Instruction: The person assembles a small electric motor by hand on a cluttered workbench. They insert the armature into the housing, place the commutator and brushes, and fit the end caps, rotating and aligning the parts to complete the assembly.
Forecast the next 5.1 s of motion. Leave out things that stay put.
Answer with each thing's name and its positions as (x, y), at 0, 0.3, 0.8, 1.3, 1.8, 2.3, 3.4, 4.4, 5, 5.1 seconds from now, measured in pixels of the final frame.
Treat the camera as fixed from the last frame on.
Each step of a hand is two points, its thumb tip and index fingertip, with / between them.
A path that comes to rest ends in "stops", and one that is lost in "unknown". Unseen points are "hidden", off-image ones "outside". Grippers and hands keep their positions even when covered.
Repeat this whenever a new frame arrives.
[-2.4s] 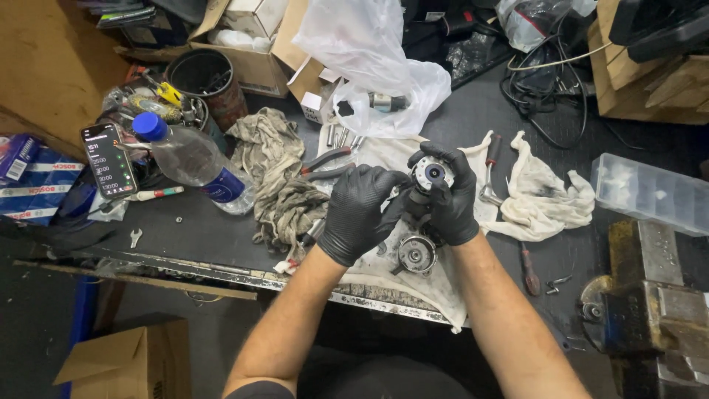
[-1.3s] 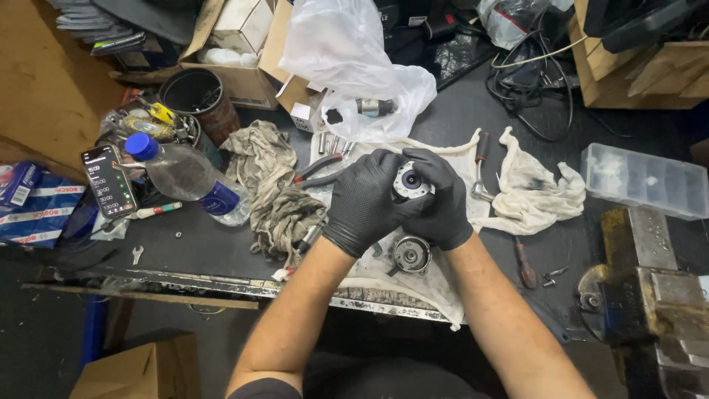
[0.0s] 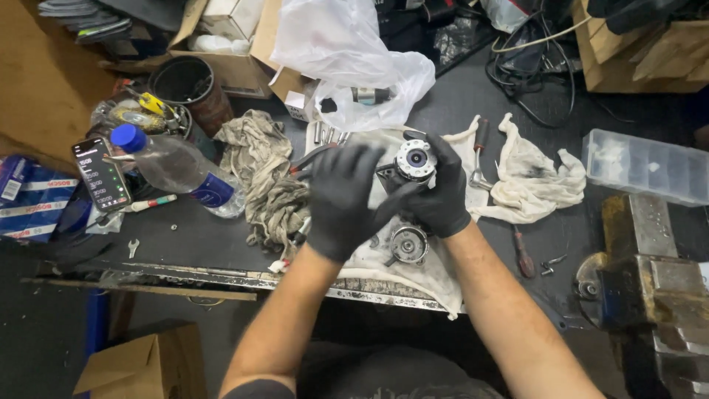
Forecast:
grey metal end cap: (408, 245) (411, 243) (384, 229) (355, 212) (356, 218) (345, 203) (369, 229) (344, 210) (350, 206) (351, 206)
left hand: (415, 191)/(387, 148) (426, 262)/(409, 215) (391, 248)/(380, 198) (357, 224)/(345, 185) (363, 241)/(348, 185) (363, 227)/(330, 167) (376, 248)/(368, 202) (317, 214)/(351, 180) (334, 213)/(338, 178) (329, 209)/(336, 179)
right hand: (392, 168)/(426, 137) (393, 171)/(417, 130) (389, 171)/(416, 129) (389, 170)/(412, 136) (390, 171)/(418, 128) (391, 185)/(414, 133) (387, 190)/(405, 137) stops

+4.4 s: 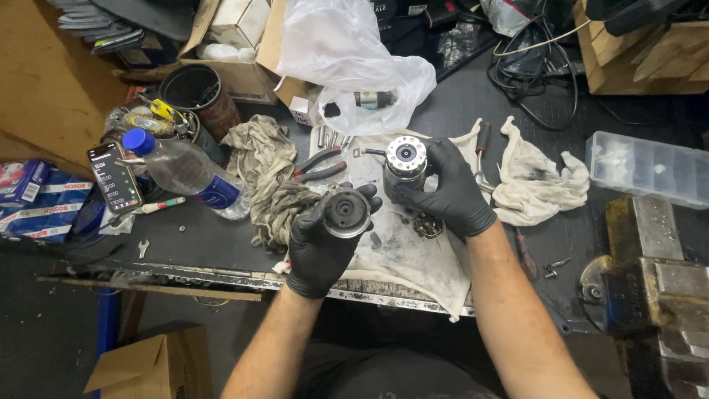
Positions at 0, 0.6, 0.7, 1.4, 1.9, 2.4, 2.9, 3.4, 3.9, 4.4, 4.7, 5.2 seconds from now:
cylindrical motor body with silver brush plate: (404, 166) (403, 166) (404, 166) (409, 169) (412, 185) (419, 190) (417, 199) (411, 200) (408, 196) (406, 193) (407, 192) (414, 189)
grey metal end cap: (346, 212) (352, 208) (353, 209) (324, 205) (329, 199) (400, 188) (419, 198) (415, 191) (414, 185) (413, 179) (413, 176) (398, 162)
left hand: (320, 216)/(353, 183) (336, 215)/(340, 181) (331, 212)/(338, 182) (304, 194)/(319, 165) (296, 197)/(339, 177) (409, 214)/(407, 159) (402, 212)/(443, 179) (401, 209)/(436, 165) (414, 212)/(404, 148) (416, 208)/(408, 149) (408, 195)/(406, 143) (411, 187)/(388, 138)
right hand: (387, 194)/(406, 143) (386, 195)/(405, 144) (387, 194)/(405, 144) (441, 161)/(417, 142) (434, 175)/(401, 151) (428, 171)/(399, 160) (409, 162)/(401, 143) (406, 160)/(399, 153) (423, 156)/(404, 163) (420, 156)/(404, 159) (420, 158)/(407, 158) (422, 160)/(412, 153)

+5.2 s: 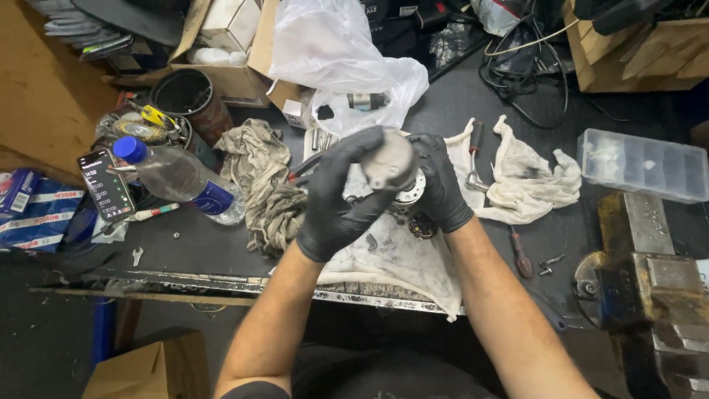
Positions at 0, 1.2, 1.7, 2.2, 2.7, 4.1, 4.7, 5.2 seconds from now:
cylindrical motor body with silver brush plate: (408, 188) (400, 188) (404, 186) (402, 188) (396, 172) stops
grey metal end cap: (390, 162) hidden hidden (375, 250) stops
left hand: (403, 186)/(380, 138) (388, 222)/(384, 228) (407, 221)/(403, 230) (382, 203)/(396, 160) (397, 190)/(401, 141) (402, 194)/(387, 157) stops
right hand: (414, 159)/(404, 153) (385, 168)/(390, 160) (389, 167)/(395, 158) (386, 166)/(393, 159) (409, 175)/(399, 140) (413, 179)/(405, 137) (425, 175)/(407, 135) (425, 170)/(407, 137)

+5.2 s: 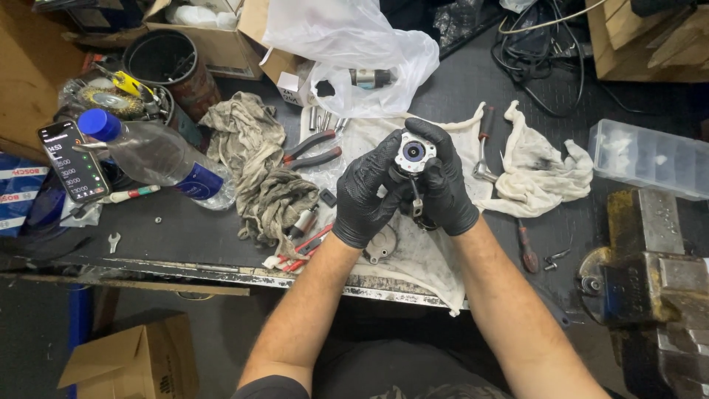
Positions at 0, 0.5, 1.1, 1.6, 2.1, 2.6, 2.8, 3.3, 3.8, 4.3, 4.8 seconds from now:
left hand: (417, 181)/(400, 137) (414, 184)/(396, 137) (414, 182)/(393, 136) (418, 186)/(391, 134) (414, 186)/(391, 135) (419, 190)/(391, 134) (411, 190)/(394, 136) (360, 193)/(374, 181) (420, 185)/(384, 115) (429, 180)/(409, 140) (431, 181)/(410, 143)
right hand: (443, 159)/(421, 120) (441, 162)/(420, 119) (446, 156)/(430, 108) (442, 153)/(426, 108) (439, 149)/(423, 108) (435, 155)/(419, 110) (436, 160)/(424, 111) (430, 160)/(422, 112) (418, 161)/(414, 124) (418, 136)/(419, 136) (420, 133)/(425, 143)

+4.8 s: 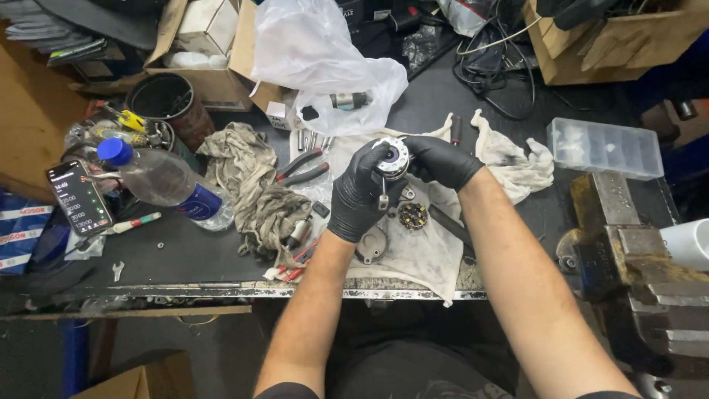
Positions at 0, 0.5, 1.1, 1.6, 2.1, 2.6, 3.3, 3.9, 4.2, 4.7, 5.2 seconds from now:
left hand: (408, 179)/(386, 147) (410, 180)/(388, 148) (407, 182)/(384, 148) (390, 173)/(380, 144) (386, 168)/(384, 139) (392, 172)/(381, 142) (394, 193)/(371, 164) (383, 179)/(390, 170) (383, 181)/(388, 173) (380, 185)/(379, 174) (332, 219)/(335, 205)
right hand: (397, 143)/(402, 152) (394, 142)/(407, 152) (401, 144)/(398, 148) (380, 170)/(378, 127) (378, 171)/(381, 126) (377, 165)/(379, 128) (398, 161)/(384, 121) (398, 154)/(380, 127) (390, 155)/(377, 132) (394, 156)/(377, 131) (399, 153)/(379, 125)

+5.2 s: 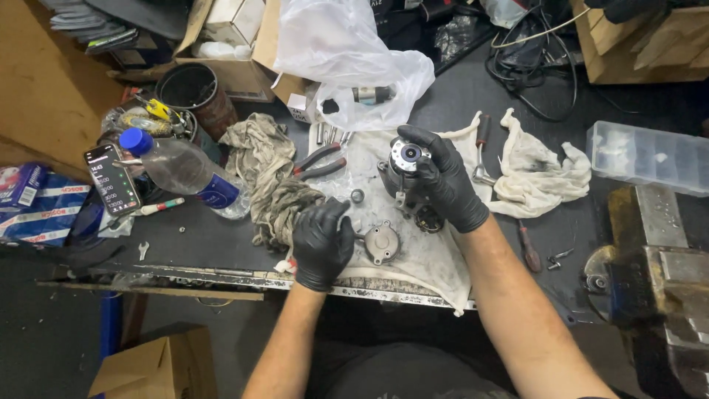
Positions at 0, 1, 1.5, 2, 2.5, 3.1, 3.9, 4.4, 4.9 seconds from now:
worn round brush holder with lead: (429, 219) (430, 222) (437, 221) (426, 203) (427, 205) (415, 224) (412, 218) stops
left hand: (344, 217)/(348, 203) (410, 226)/(406, 227) (419, 230)/(418, 239) (416, 230)/(424, 237) (414, 228)/(425, 239) (413, 240)/(400, 260) (367, 179)/(369, 156) (389, 175)/(391, 126) (393, 168)/(393, 124)
right hand: (415, 156)/(398, 124) (417, 154)/(401, 128) (418, 148)/(401, 125) (417, 150)/(397, 122) (420, 151)/(398, 122) (400, 173)/(411, 119) (388, 190)/(399, 135) (393, 189)/(403, 139) (386, 188)/(401, 139)

